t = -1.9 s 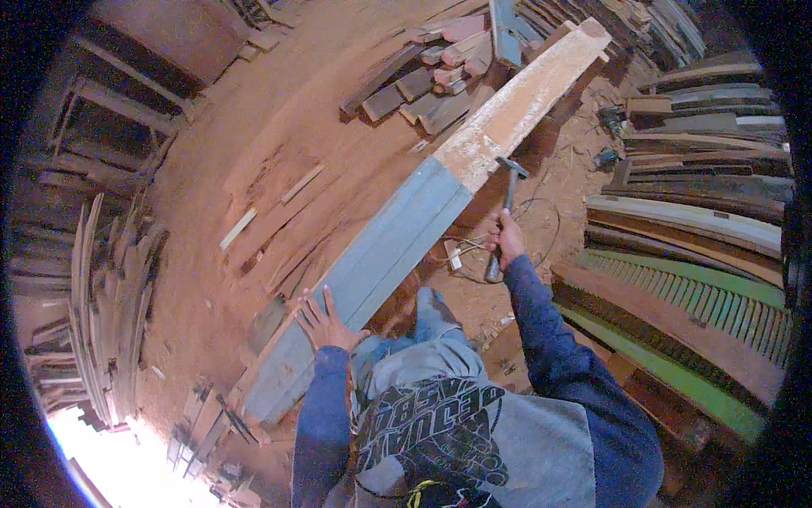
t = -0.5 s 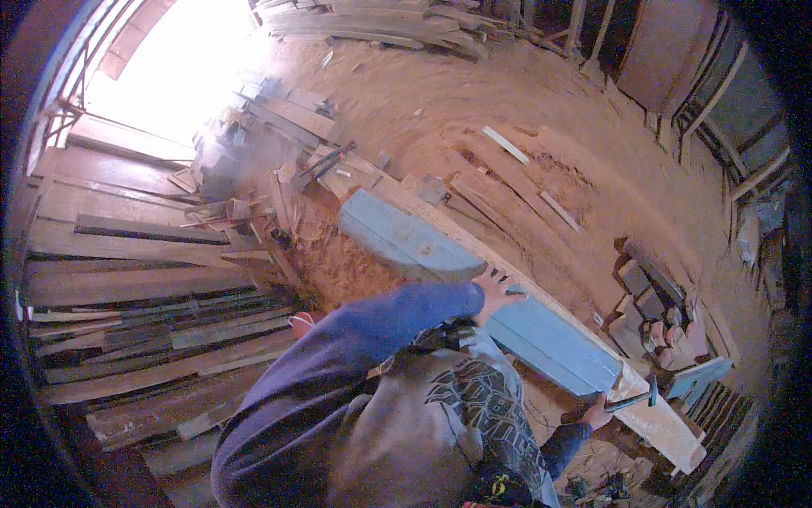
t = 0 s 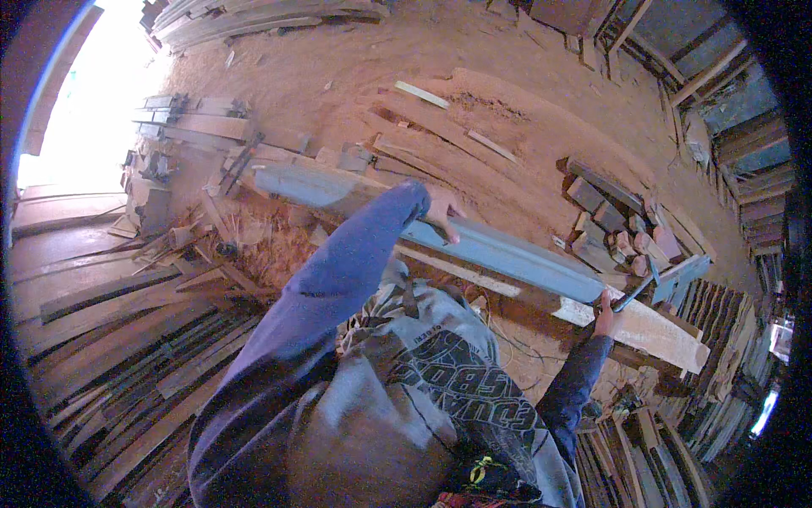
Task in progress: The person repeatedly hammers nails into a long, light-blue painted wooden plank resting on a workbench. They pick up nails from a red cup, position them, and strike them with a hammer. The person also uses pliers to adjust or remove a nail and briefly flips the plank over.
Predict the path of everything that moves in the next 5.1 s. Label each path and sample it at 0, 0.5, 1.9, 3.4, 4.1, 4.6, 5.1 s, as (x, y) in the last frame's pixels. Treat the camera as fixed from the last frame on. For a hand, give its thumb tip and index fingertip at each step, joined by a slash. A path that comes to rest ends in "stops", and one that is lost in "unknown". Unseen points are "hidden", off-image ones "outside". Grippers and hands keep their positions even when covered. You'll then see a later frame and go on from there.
hammer with wooden handle: (633, 293) hidden (629, 310) (423, 257) (418, 274) (440, 276) (481, 286)
long light-blue wooden plank: (450, 241) (433, 221) (401, 227) (368, 205) stops
thin dark metal nail punch: hidden hidden hidden hidden hidden (250, 159) (321, 172)
left hand: (442, 247)/(465, 212) (392, 226)/(407, 206) (399, 235)/(401, 212) (130, 216)/(131, 194) (297, 187)/(297, 181) (256, 159)/(255, 154) (329, 177)/(327, 173)
right hand: (605, 291)/(608, 299) (613, 284)/(617, 284) (602, 306)/(614, 308) (418, 289)/(437, 280) (410, 305)/(428, 304) (427, 304)/(442, 306) (462, 306)/(466, 311)

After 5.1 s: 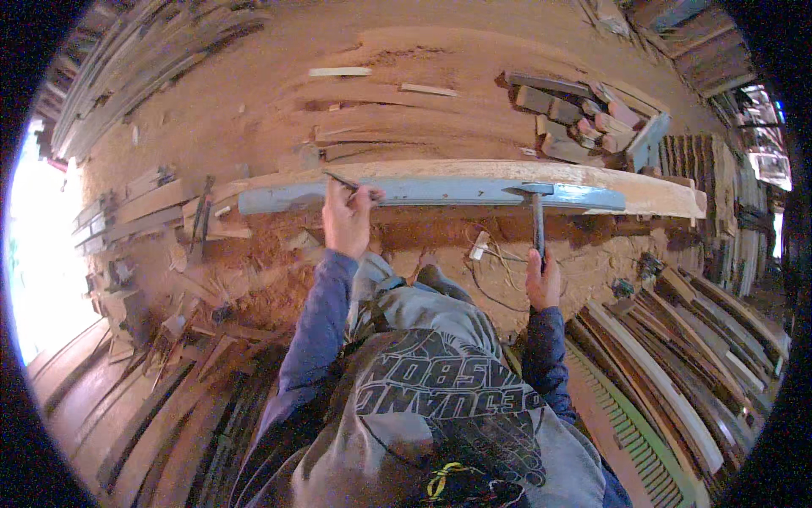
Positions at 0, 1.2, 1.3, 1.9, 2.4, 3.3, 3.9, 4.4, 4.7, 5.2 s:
hammer with wooden handle: (538, 226) (481, 234) (476, 234) (442, 217) (410, 204) (408, 231) (421, 203) (448, 209) (473, 230) (467, 233)
thin dark metal nail punch: (349, 184) (340, 172) (343, 172) (365, 169) (379, 176) (380, 177) (369, 181) (366, 178) (353, 160) (379, 160)
left hand: (363, 186)/(357, 183) (346, 178)/(350, 183) (350, 179)/(354, 185) (369, 182)/(369, 178) (375, 187)/(381, 181) (378, 188)/(384, 172) (374, 185)/(376, 173) (365, 180)/(364, 174) (359, 166)/(364, 164) (379, 170)/(380, 166)
right hand: (532, 251)/(532, 253) (470, 277)/(474, 262) (467, 278)/(473, 262) (439, 270)/(452, 247) (430, 263)/(442, 223) (432, 271)/(445, 243) (435, 268)/(449, 234) (450, 268)/(460, 246) (467, 281)/(481, 260) (465, 283)/(469, 271)

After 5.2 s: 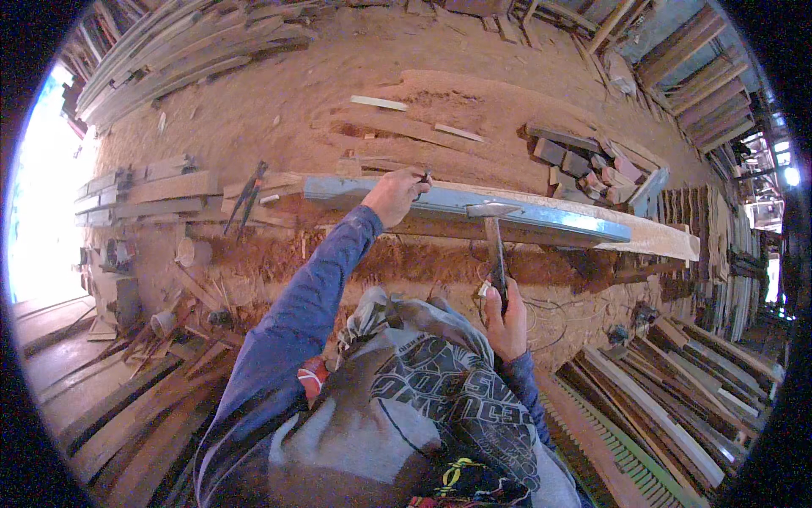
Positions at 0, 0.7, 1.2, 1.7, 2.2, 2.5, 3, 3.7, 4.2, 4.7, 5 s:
hammer with wooden handle: (495, 248) (478, 214) (510, 223) (526, 256) (511, 253) (508, 249) (564, 254) (514, 238) (518, 256) (508, 249) (498, 245)
thin dark metal nail punch: (425, 178) (434, 187) (440, 182) (431, 171) (438, 182) (438, 182) (444, 192) (447, 193) (453, 203) (423, 182) (423, 180)
left hand: (424, 186)/(424, 184) (431, 195)/(434, 192) (438, 194)/(433, 193) (433, 171)/(434, 176) (438, 185)/(438, 188) (440, 187)/(439, 185) (445, 199)/(445, 194) (439, 197)/(448, 192) (439, 195)/(447, 191) (420, 180)/(423, 179) (426, 183)/(427, 181)
right hand: (491, 291)/(493, 283) (482, 261)/(494, 245) (502, 266)/(503, 262) (515, 292)/(511, 290) (505, 290)/(502, 285) (505, 288)/(502, 283) (516, 282)/(522, 265) (508, 277)/(512, 275) (509, 294)/(509, 290) (502, 290)/(509, 277) (496, 284)/(495, 278)

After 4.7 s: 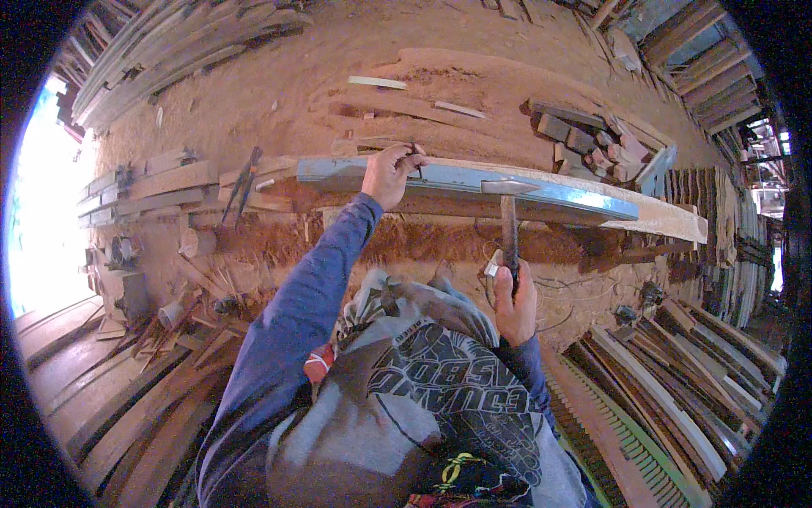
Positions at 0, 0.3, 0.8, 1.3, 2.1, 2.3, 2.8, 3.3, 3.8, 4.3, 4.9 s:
hammer with wooden handle: (509, 227) (497, 223) (480, 195) (515, 176) (500, 214) (519, 243) (519, 250) (506, 220) (537, 182) (514, 193) (525, 187)
thin dark metal nail punch: (417, 159) (417, 157) (423, 161) (427, 166) (417, 164) (403, 163) (442, 164) (456, 167) stops
left hand: (414, 157)/(418, 156) (421, 160)/(421, 158) (422, 173)/(424, 170) (419, 176)/(427, 172) (416, 166)/(415, 163) (413, 162)/(415, 163) (443, 167)/(444, 167) (452, 176)/(452, 172) (447, 176)/(455, 172) (446, 177)/(456, 175) (458, 177)/(455, 173)
right hand: (503, 270)/(511, 257) (495, 264)/(495, 257) (483, 243)/(495, 225) (487, 221)/(501, 202) (496, 258)/(501, 253) (513, 276)/(513, 278) (513, 284)/(513, 278) (504, 260)/(513, 249) (517, 236)/(529, 210) (512, 234)/(524, 213) (521, 231)/(532, 225)

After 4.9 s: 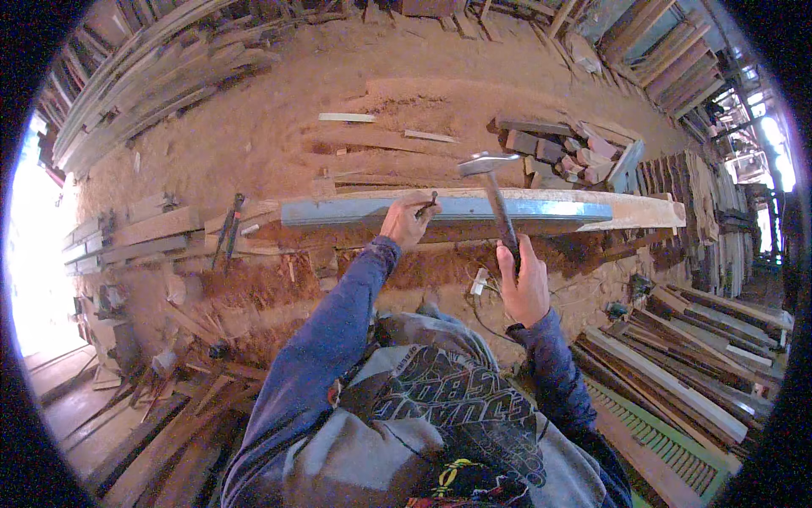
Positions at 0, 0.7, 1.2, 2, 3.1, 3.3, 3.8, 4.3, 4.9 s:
hammer with wooden handle: (499, 210) (489, 238) (493, 234) (573, 244) (517, 255) (513, 250) (501, 237) (498, 216) (514, 233)
thin dark metal nail punch: (433, 199) (415, 183) (433, 193) (446, 200) (427, 192) (430, 194) (434, 195) (444, 198) (420, 196)
left hand: (435, 206)/(431, 203) (416, 182)/(419, 186) (434, 197)/(431, 196) (445, 207)/(447, 202) (430, 191)/(430, 193) (431, 194)/(431, 195) (437, 200)/(434, 195) (439, 204)/(442, 198) (424, 190)/(426, 192)
right hand: (499, 251)/(509, 243) (485, 264)/(491, 263) (489, 263)/(494, 266) (525, 273)/(527, 261) (512, 291)/(507, 287) (511, 290)/(507, 286) (502, 277)/(501, 271) (506, 261)/(515, 246) (515, 271)/(515, 270)

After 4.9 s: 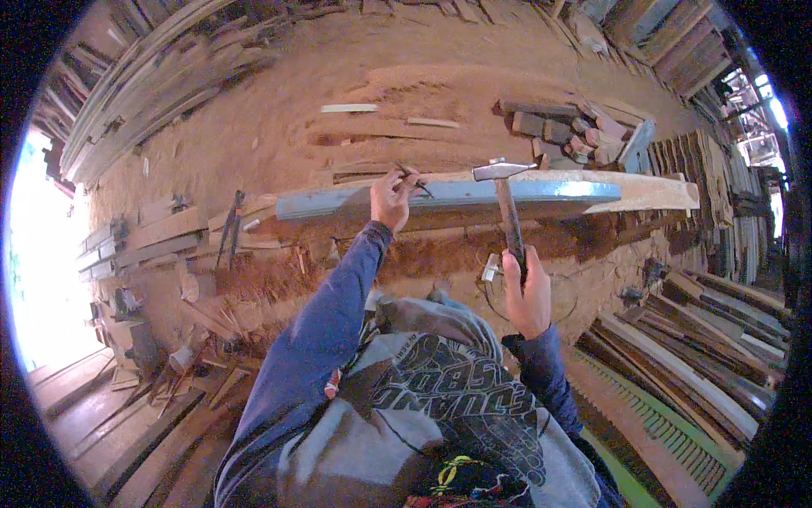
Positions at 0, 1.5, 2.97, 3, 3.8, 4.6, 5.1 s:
hammer with wooden handle: (509, 216) (558, 233) (523, 252) (523, 252) (516, 241) (511, 238) (540, 207)
thin dark metal nail punch: (415, 182) (448, 185) (460, 183) (460, 183) (461, 178) stops
left hand: (418, 175)/(420, 177) (440, 190)/(448, 184) (463, 185)/(461, 184) (463, 185)/(461, 183) (463, 181)/(460, 178) (464, 182)/(460, 177) (459, 193)/(466, 185)
right hand: (511, 256)/(512, 255) (520, 262)/(524, 250) (514, 289)/(513, 285) (514, 288)/(513, 284) (512, 278)/(508, 276) (508, 276)/(506, 272) (526, 249)/(536, 230)

